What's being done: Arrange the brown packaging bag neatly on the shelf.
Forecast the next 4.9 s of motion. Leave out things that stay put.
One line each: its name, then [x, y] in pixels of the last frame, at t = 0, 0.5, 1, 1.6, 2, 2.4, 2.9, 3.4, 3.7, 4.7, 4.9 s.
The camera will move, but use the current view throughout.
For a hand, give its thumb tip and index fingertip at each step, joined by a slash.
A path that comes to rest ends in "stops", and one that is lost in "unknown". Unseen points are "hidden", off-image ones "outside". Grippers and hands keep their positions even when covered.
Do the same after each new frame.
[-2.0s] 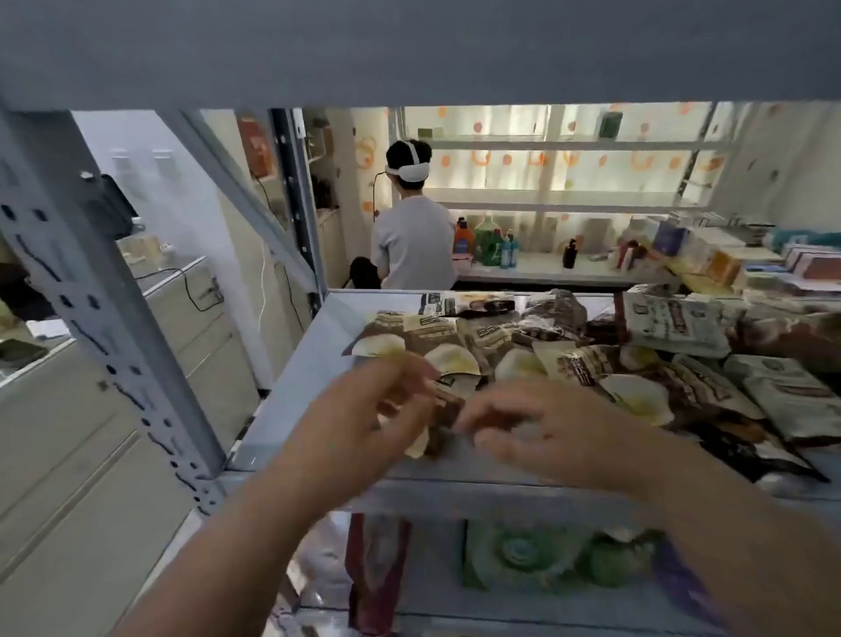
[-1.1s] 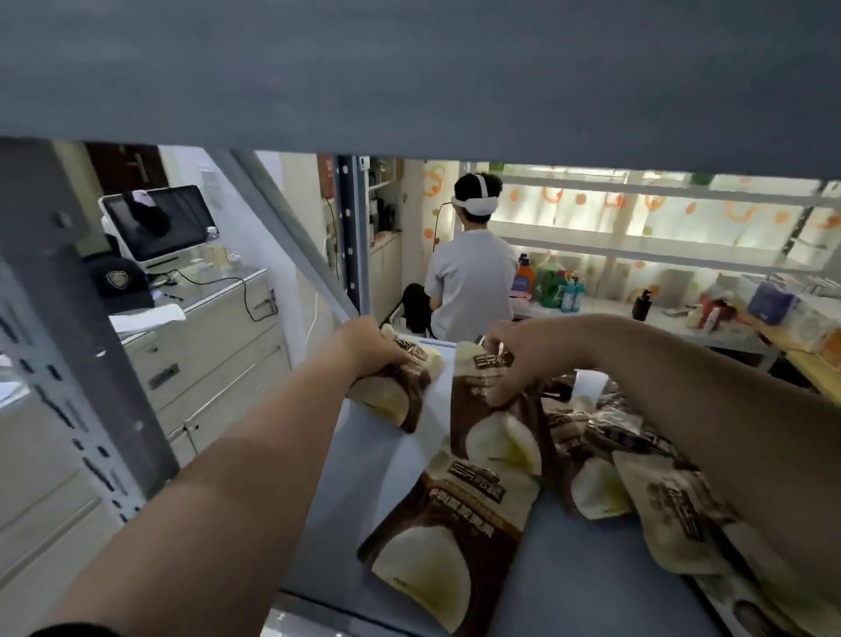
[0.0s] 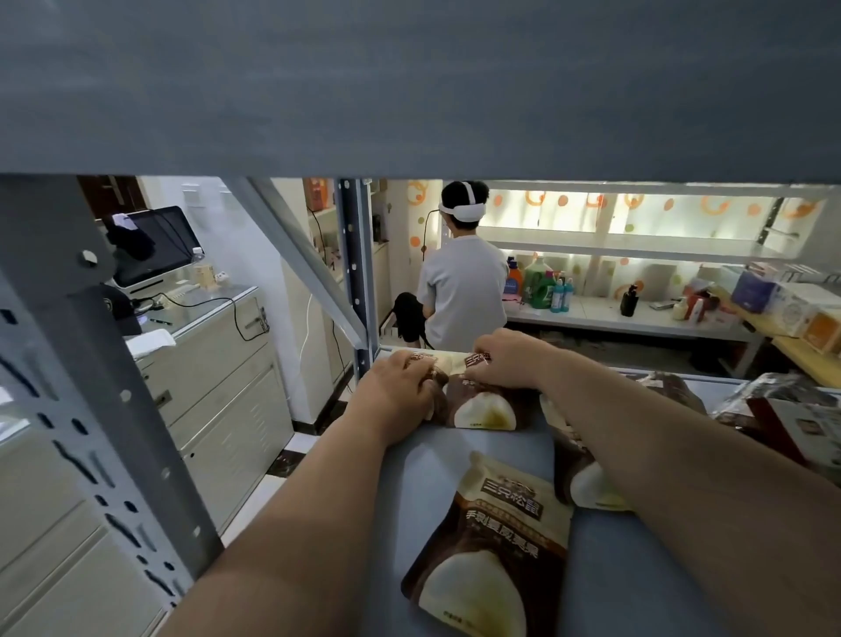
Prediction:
brown and cream snack pouch: [493, 552] [493, 552] [493, 552] [500, 550] [436, 534] [386, 484] [380, 475] [386, 468] [376, 470] [342, 480] [342, 480]
brown and cream snack pouch: [589, 466] [579, 458] [571, 449] [608, 525] [575, 520] [506, 493] [474, 498] [466, 498] [475, 490] stops
black chestnut pouch: [566, 379] [566, 379] [566, 379] [566, 379] [566, 379] [566, 379] [566, 379] [566, 379] [566, 379] [601, 385] [607, 377]
black chestnut pouch: [664, 416] [664, 416] [664, 416] [664, 416] [664, 416] [664, 416] [664, 416] [664, 416] [646, 429] [642, 431] [652, 430]
left hand: [432, 379]/[429, 365] [433, 380]/[431, 355] [486, 402]/[473, 388] outside/[512, 512] [490, 606]/[439, 507] [421, 533]/[382, 461] [389, 521]/[405, 452] [423, 486]/[428, 434] [551, 415]/[547, 383] [601, 375]/[604, 385] [612, 381]/[611, 375]
right hand: [464, 372]/[481, 365] [456, 383]/[471, 352] [552, 446]/[555, 421] [615, 629]/[581, 516] [571, 559]/[599, 577] [476, 549]/[485, 557] [452, 537]/[459, 464] [463, 521]/[477, 448] [633, 422]/[621, 395] [720, 442]/[651, 421] [726, 431]/[668, 419]

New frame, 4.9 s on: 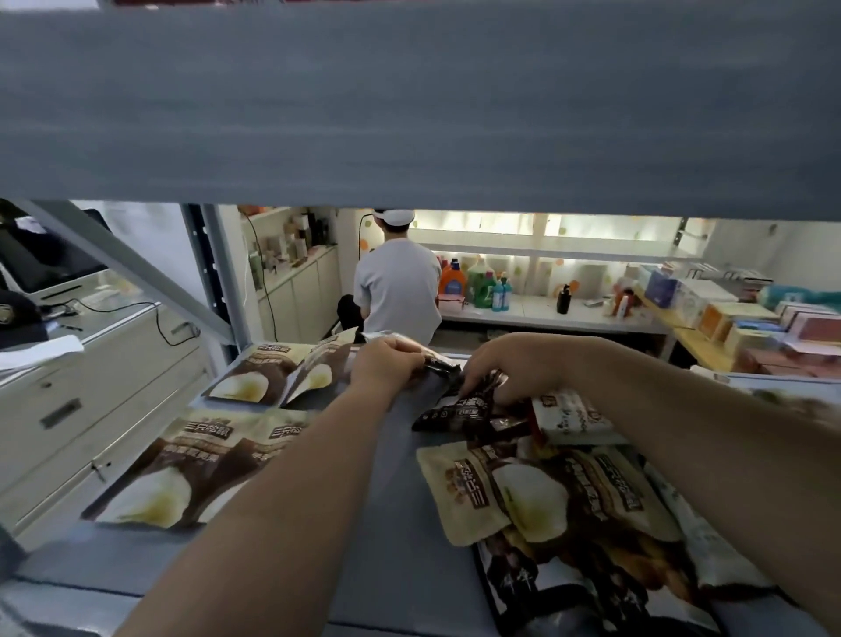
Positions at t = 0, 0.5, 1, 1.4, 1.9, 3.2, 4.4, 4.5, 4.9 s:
brown and cream snack pouch: [473, 489] [473, 489] [473, 489] [473, 489] [473, 489] [473, 489] [455, 476] [433, 465] [318, 458]
brown and cream snack pouch: [578, 496] [578, 496] [578, 496] [578, 496] [578, 496] [578, 496] [547, 504] [560, 501] [486, 400]
black chestnut pouch: [434, 361] [431, 326] [442, 311] [478, 323] [497, 325] [510, 321] stops
black chestnut pouch: [463, 405] [494, 350] [531, 318] [550, 333] [584, 328] [585, 320] stops
left hand: [427, 363]/[428, 358] [410, 352]/[417, 338] [438, 319]/[421, 314] [481, 342]/[478, 325] [489, 342]/[491, 317] [500, 396]/[486, 352] [407, 494]/[417, 461] [369, 473]/[375, 445] [292, 387]/[303, 380]
right hand: [497, 400]/[459, 393] [520, 354]/[502, 350] [543, 320]/[534, 307] [582, 333]/[566, 324] [606, 327]/[605, 323] [534, 391]/[514, 348] [615, 544]/[563, 497] [611, 535]/[568, 505] [512, 412]/[497, 419]

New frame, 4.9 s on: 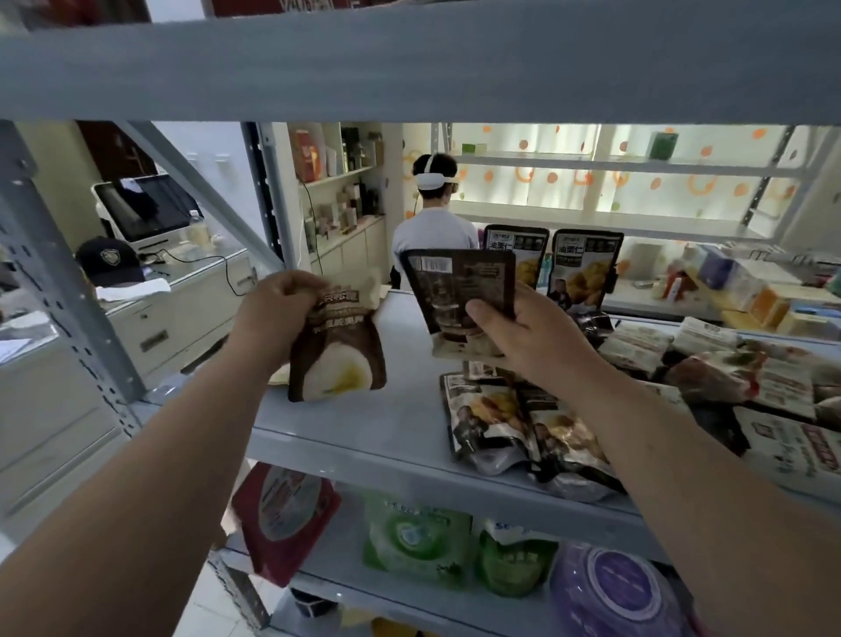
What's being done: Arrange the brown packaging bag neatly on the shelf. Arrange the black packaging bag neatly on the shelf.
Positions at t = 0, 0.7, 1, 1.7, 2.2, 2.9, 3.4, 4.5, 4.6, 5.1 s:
brown and cream snack pouch: [336, 341] [368, 365] [372, 359] [382, 366] stops
brown and cream snack pouch: [460, 302] [405, 280] [408, 305] stops
white snack packet with red label: [541, 340] [541, 340] [541, 340] [541, 340] [541, 340] [566, 348] [643, 296] [769, 321] [774, 329] [769, 338]
white snack packet with red label: [635, 347] hidden hidden hidden [529, 322] [619, 350] [693, 292] [808, 346] [815, 346] [816, 346]
left hand: [320, 286]/[328, 281] [357, 327]/[363, 327] [362, 368]/[384, 360] [374, 384]/[397, 358] [449, 351]/[466, 323] [567, 373]/[568, 329] [646, 321]/[659, 270] [741, 321]/[806, 307] [747, 330]/[814, 318] [733, 343]/[784, 329]
right hand: [469, 300]/[461, 310] [415, 279]/[415, 279] [422, 303]/[400, 303] [400, 315]/[392, 299] [495, 316]/[488, 310] [617, 371]/[628, 345] [712, 303]/[725, 267] [829, 371]/[794, 321] [833, 374]/[795, 322] [828, 369]/[794, 337]

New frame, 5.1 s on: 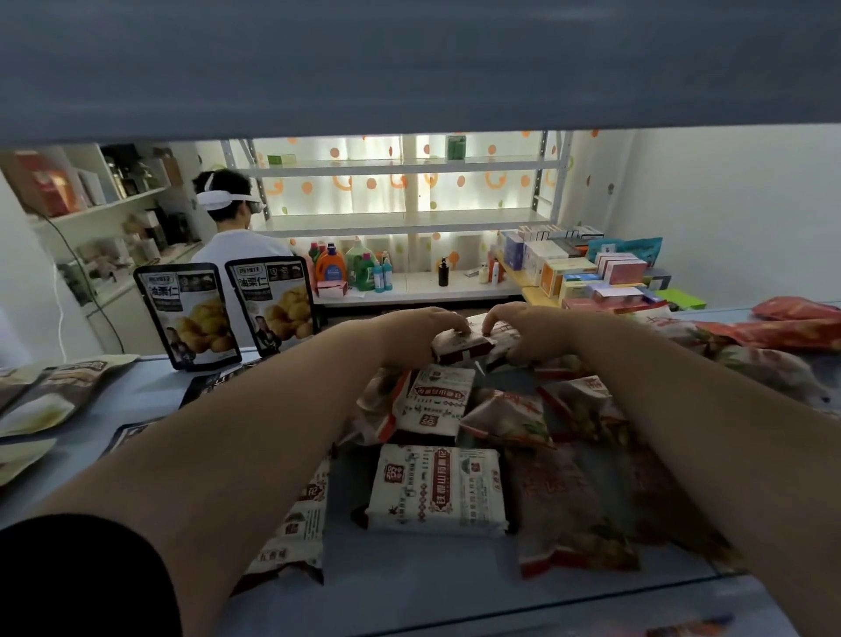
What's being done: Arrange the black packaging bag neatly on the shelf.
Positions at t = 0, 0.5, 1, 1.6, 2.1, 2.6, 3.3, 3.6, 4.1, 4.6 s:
black chestnut pouch: hidden hidden hidden [229, 427] [217, 436] [124, 367] [170, 347] [177, 348] [144, 333] [144, 333]
black chestnut pouch: hidden hidden hidden [209, 389] [225, 388] [235, 345] [254, 342] [255, 341] [256, 328] [256, 328]
black chestnut pouch: [73, 573] [73, 573] [73, 573] [73, 573] [73, 573] [73, 573] [73, 573] [73, 573] [64, 588] [52, 595]
left hand: [429, 355]/[471, 329] [443, 354]/[458, 346] [321, 369]/[322, 318] [150, 466]/[156, 428] [137, 489]/[136, 434] [68, 351]/[79, 315] [149, 323]/[163, 303] [151, 323]/[172, 286] [59, 530]/[113, 475] [57, 603]/[110, 443]
right hand: [506, 363]/[480, 336] [485, 342]/[473, 324] [360, 367]/[354, 328] [244, 391]/[220, 381] [240, 390]/[218, 379] [238, 341]/[232, 338] [259, 322]/[257, 305] [258, 321]/[260, 284] [103, 540]/[148, 480] [89, 594]/[158, 447]

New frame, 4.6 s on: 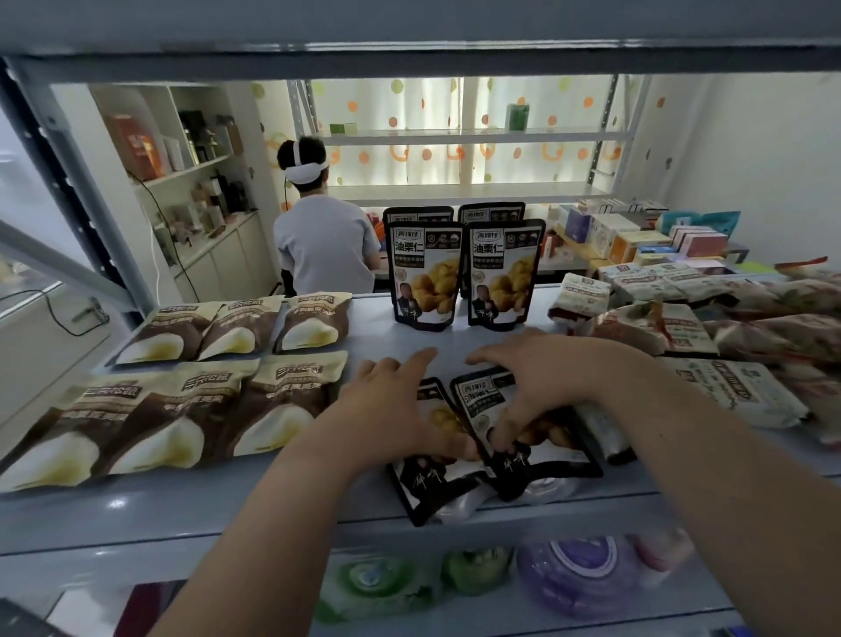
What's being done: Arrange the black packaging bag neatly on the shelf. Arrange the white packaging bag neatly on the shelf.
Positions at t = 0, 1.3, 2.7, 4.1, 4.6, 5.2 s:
black chestnut pouch: [434, 453] [433, 318] stops
black chestnut pouch: [526, 433] [515, 311] [505, 314] stops
white snack packet with red label: [607, 431] [607, 431] [607, 392] [684, 288] [685, 303] [704, 300]
white snack packet with red label: [733, 390] hidden [720, 390] [784, 303] [779, 320] [809, 300]
left hand: [476, 449]/[437, 345] [445, 272]/[433, 261] [693, 414]/[662, 387] [754, 289]/[728, 265] [773, 316]/[732, 293] [800, 331]/[738, 269]
right hand: [490, 446]/[460, 353] [509, 262]/[500, 249] [744, 423]/[718, 371] [746, 279]/[746, 266] [742, 303]/[728, 289] [763, 307]/[719, 292]

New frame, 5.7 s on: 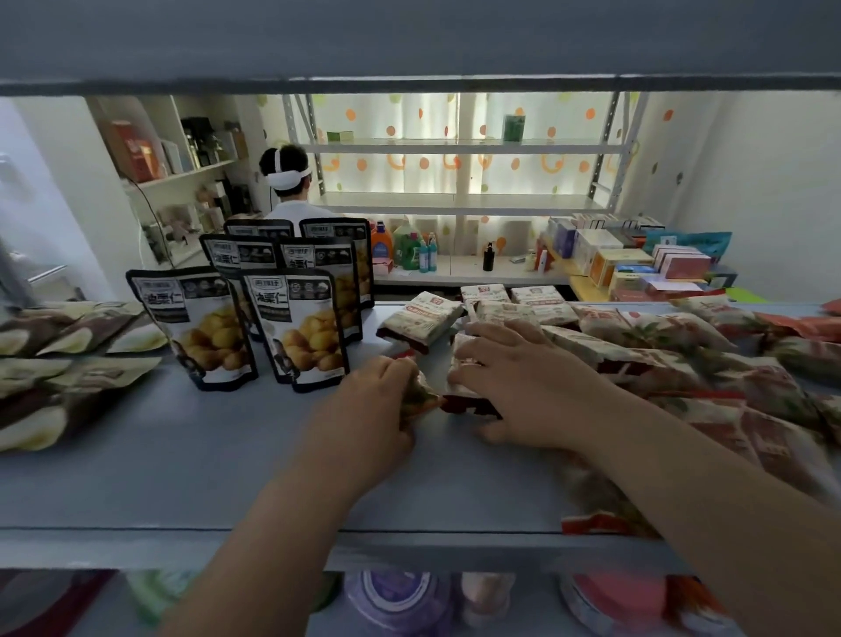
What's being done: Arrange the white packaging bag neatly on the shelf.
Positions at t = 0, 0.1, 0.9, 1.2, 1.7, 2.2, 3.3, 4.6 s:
white snack packet with red label: [506, 317] [506, 317] [506, 317] [506, 317] [506, 317] [506, 317] [517, 340] [508, 352]
white snack packet with red label: [422, 319] [422, 319] [422, 319] [422, 319] [422, 319] [422, 319] [440, 313] [440, 303]
clear dried fruit bag with red trim: [413, 391] [407, 389] [628, 258] [626, 269] [733, 321] [738, 331] hidden hidden
clear dried fruit bag with red trim: [552, 390] [551, 390] [548, 394] [618, 375] [791, 318] [771, 332] hidden hidden
left hand: [414, 424]/[423, 369] [406, 420]/[415, 372] [623, 275]/[621, 236] [624, 286]/[616, 256] [704, 319]/[700, 296] [733, 356]/[725, 318] [438, 334]/[421, 322] [485, 380]/[474, 341]
right hand: [468, 424]/[442, 372] [464, 425]/[439, 371] [573, 400]/[561, 387] [673, 364]/[654, 358] [838, 312]/[824, 312] [777, 349]/[754, 314] [531, 380]/[519, 321] [521, 391]/[502, 333]

